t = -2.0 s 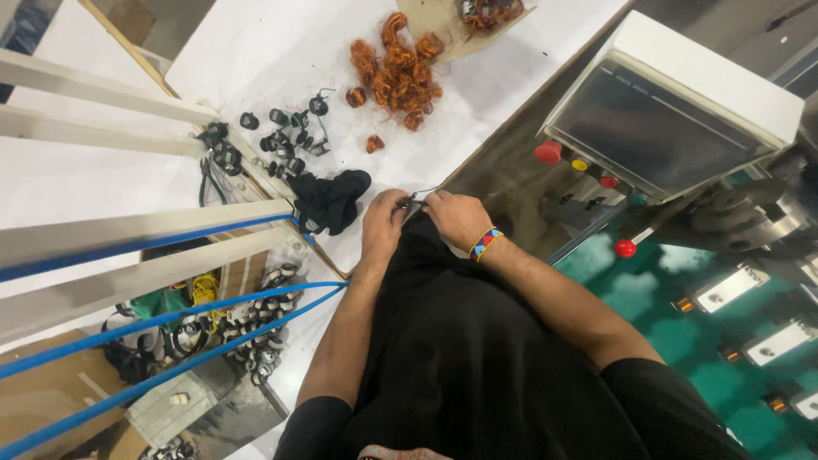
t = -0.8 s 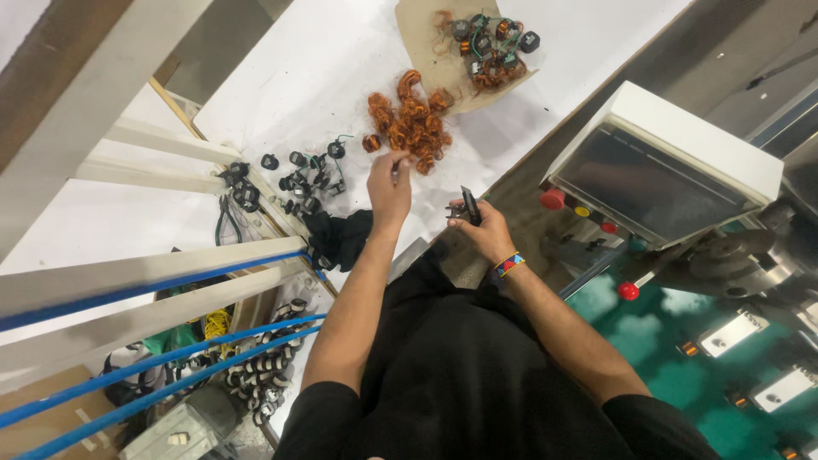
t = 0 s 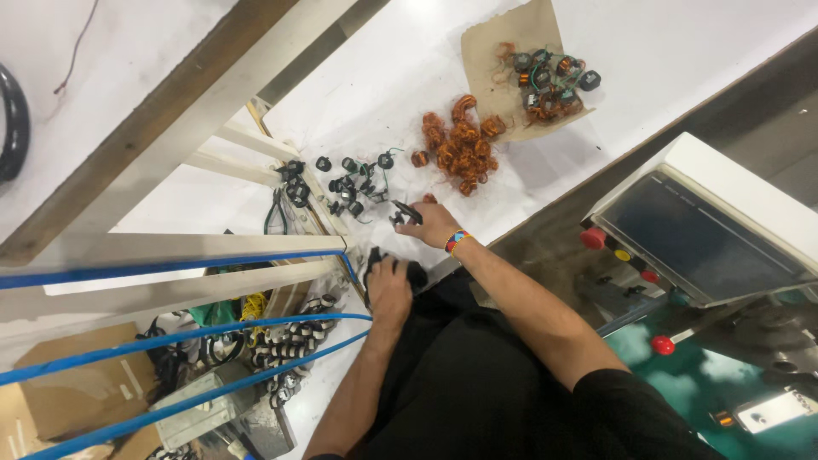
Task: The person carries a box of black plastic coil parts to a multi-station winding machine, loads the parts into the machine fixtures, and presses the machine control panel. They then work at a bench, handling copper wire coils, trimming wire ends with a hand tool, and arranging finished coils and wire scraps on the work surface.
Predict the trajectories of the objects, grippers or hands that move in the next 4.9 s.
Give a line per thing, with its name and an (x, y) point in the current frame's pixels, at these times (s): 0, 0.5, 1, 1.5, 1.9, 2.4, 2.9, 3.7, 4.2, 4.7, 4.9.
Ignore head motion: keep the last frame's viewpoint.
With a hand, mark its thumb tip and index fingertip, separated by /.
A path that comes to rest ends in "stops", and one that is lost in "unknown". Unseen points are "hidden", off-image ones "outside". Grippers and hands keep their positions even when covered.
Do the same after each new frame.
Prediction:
black utility knife: (408, 211) (515, 269) (544, 291) (509, 231) (488, 240) (489, 243) (490, 244) (488, 247) (492, 259) stops
black cloth: (394, 272) (375, 266) stops
black plastic bobbin: (397, 218) (365, 209) stops
black coil part with copper winding and green lead: hidden hidden (519, 84) (451, 211) (450, 238) (450, 241) (452, 241) (452, 247) (458, 256) (455, 251) (454, 250)
left hand: (402, 281)/(402, 260) (476, 204)/(469, 188) (528, 86)/(524, 61) (465, 218)/(461, 195) (463, 252)/(461, 226) (463, 254)/(461, 229) (464, 253)/(461, 228) (458, 265)/(464, 244) (461, 272)/(472, 252) (457, 267)/(464, 239) (458, 267)/(463, 240)
right hand: (399, 229)/(413, 221) (501, 274)/(508, 263) (532, 292)/(536, 284) (510, 236)/(508, 226) (487, 246)/(493, 242) (487, 250)/(497, 248) (487, 250)/(497, 249) (484, 257)/(502, 260) (490, 271)/(511, 261) (491, 266)/(502, 258) (490, 269)/(503, 261)

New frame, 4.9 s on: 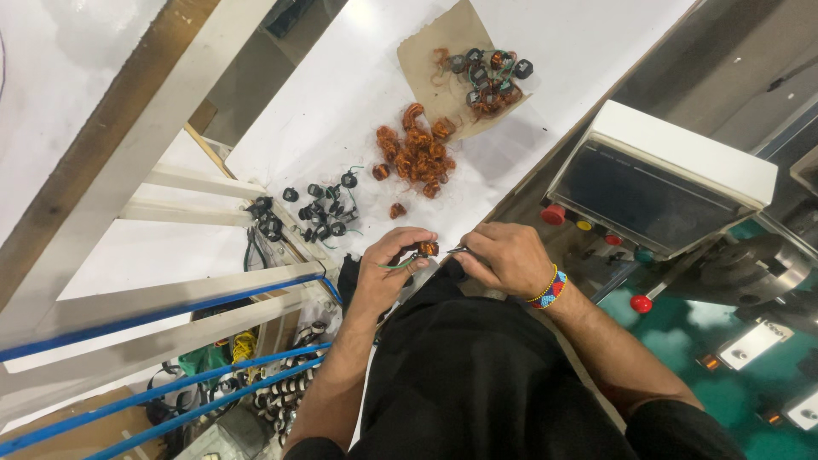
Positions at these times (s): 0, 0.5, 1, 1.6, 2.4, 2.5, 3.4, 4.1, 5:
black utility knife: (458, 249) (447, 250) (453, 252) (462, 249) (461, 255) (465, 258) (465, 251) (462, 261) (476, 259)
black coil part with copper winding and green lead: (423, 249) (419, 249) (427, 251) (423, 246) (436, 264) (438, 268) (434, 256) (439, 270) (436, 267)
left hand: (431, 264)/(430, 238) (431, 260)/(420, 233) (438, 262)/(427, 235) (434, 259)/(427, 229) (440, 280)/(442, 249) (441, 283)/(445, 254) (440, 275)/(438, 244) (446, 287)/(447, 257) (438, 283)/(440, 253)
right hand: (459, 260)/(471, 250) (444, 258)/(454, 259) (451, 259)/(460, 259) (461, 258)/(466, 249) (461, 265)/(480, 259) (464, 267)/(484, 259) (467, 261)/(484, 253) (466, 273)/(485, 263) (479, 269)/(488, 255)

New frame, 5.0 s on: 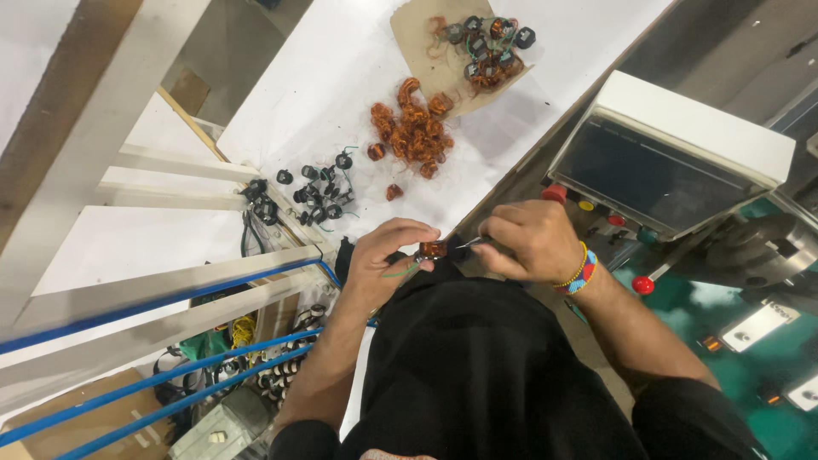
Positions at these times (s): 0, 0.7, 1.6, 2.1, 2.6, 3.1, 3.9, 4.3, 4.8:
black utility knife: (473, 241) (450, 250) (487, 247) (441, 269) (433, 268) (425, 270) (420, 269) (420, 268) (424, 264)
black coil part with copper winding and green lead: (431, 250) (425, 250) (403, 259) (414, 262) stops
left hand: (433, 266)/(435, 235) (430, 258)/(424, 234) (411, 256)/(404, 241) (421, 270)/(411, 253) (419, 275)/(412, 260) (415, 275)/(411, 263) stops
right hand: (476, 252)/(486, 238) (450, 259)/(462, 248) (484, 259)/(478, 240) (448, 276)/(453, 270) (435, 277)/(443, 271) stops

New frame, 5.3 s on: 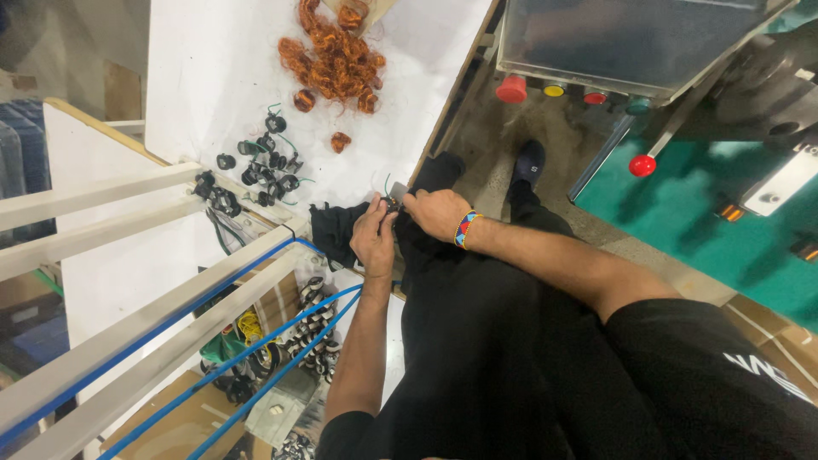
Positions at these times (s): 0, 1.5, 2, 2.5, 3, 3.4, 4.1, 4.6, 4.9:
black utility knife: (403, 204) (407, 183) (395, 163) (390, 99) (384, 87) (382, 151) (417, 193) (414, 187) (408, 187)
black coil part with copper winding and green lead: (390, 204) (364, 191) (379, 185) (306, 140) (316, 148) (355, 166) (400, 197) (385, 193) (385, 200)
small copper wire bundle: hidden hidden hidden (374, 111) (358, 97) stops
left hand: (392, 213)/(384, 203) (377, 195)/(363, 177) (390, 197)/(371, 178) (326, 144)/(301, 131) (335, 147)/(309, 132) (371, 169)/(350, 152) (406, 215)/(395, 187) (399, 209)/(380, 185) (402, 214)/(377, 193)
right hand: (411, 212)/(415, 203) (408, 194)/(411, 183) (390, 181)/(386, 185) (380, 113)/(388, 112) (373, 95)/(365, 87) (388, 158)/(384, 148) (421, 207)/(426, 198) (418, 192)/(419, 182) (411, 196)/(414, 188)

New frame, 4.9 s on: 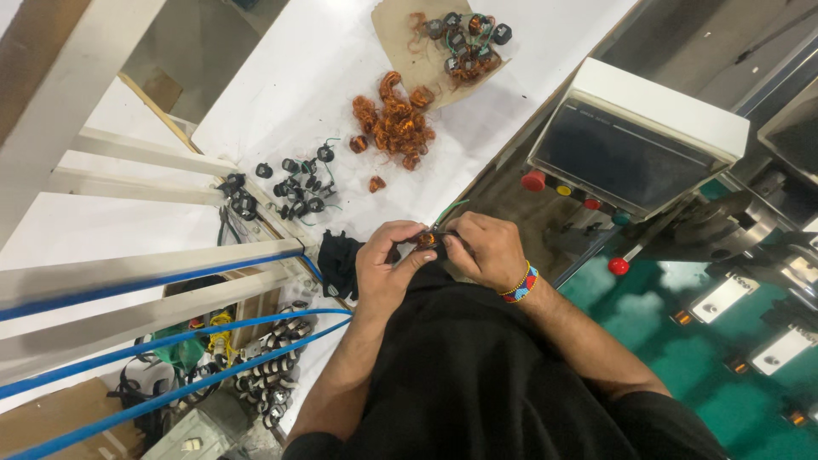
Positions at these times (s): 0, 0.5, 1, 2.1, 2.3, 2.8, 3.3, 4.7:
black utility knife: (446, 233) (458, 257) (451, 245) (422, 193) (430, 208) (436, 220) (440, 224) (413, 266)
black coil part with copper winding and green lead: (424, 238) (437, 259) (429, 248) (388, 195) (406, 207) (420, 224) (417, 223) (405, 257)
left hand: (434, 254)/(420, 229) (436, 270)/(436, 245) (429, 260)/(434, 231) (394, 204)/(382, 182) (410, 215)/(401, 193) (429, 232)/(416, 211) (427, 232)/(415, 208) (400, 266)/(399, 252)
right hand: (447, 240)/(450, 235) (447, 280)/(469, 261) (439, 273)/(457, 246) (424, 200)/(419, 187) (434, 215)/(428, 197) (437, 226)/(437, 213) (444, 228)/(442, 214) (419, 273)/(427, 270)

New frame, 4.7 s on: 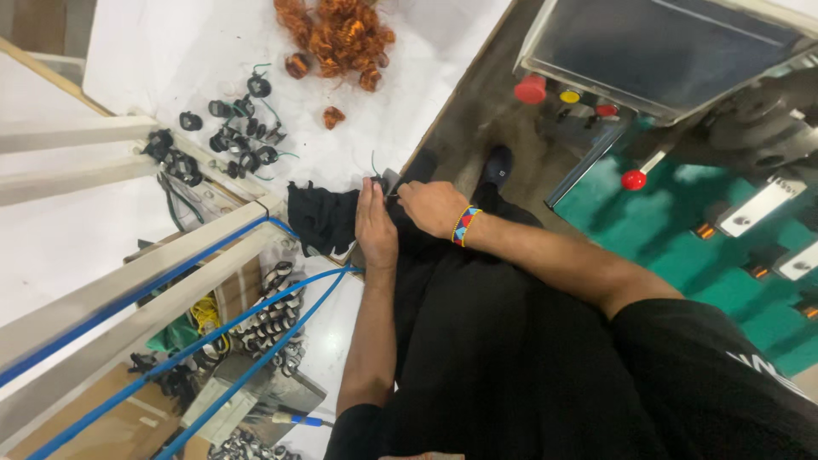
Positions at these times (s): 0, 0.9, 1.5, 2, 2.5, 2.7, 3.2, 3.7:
black utility knife: (394, 195) (379, 191) (375, 187) (376, 186) (377, 185) (373, 184) (376, 171) (380, 151)
black coil part with copper winding and green lead: (382, 187) (372, 189) (370, 185) (367, 184) (370, 185) (368, 185) (361, 179) (344, 149)
left hand: (379, 197)/(375, 183) (370, 201)/(366, 189) (370, 197)/(368, 187) (366, 193)/(362, 183) (367, 194)/(363, 184) (367, 195)/(363, 184) (358, 184)/(353, 174) (338, 167)/(333, 142)
right hand: (402, 203)/(410, 197) (394, 199)/(395, 193) (388, 197)/(392, 192) (399, 190)/(400, 182) (389, 194)/(393, 187) (388, 194)/(390, 188) (387, 179)/(394, 173) (388, 161)/(390, 151)

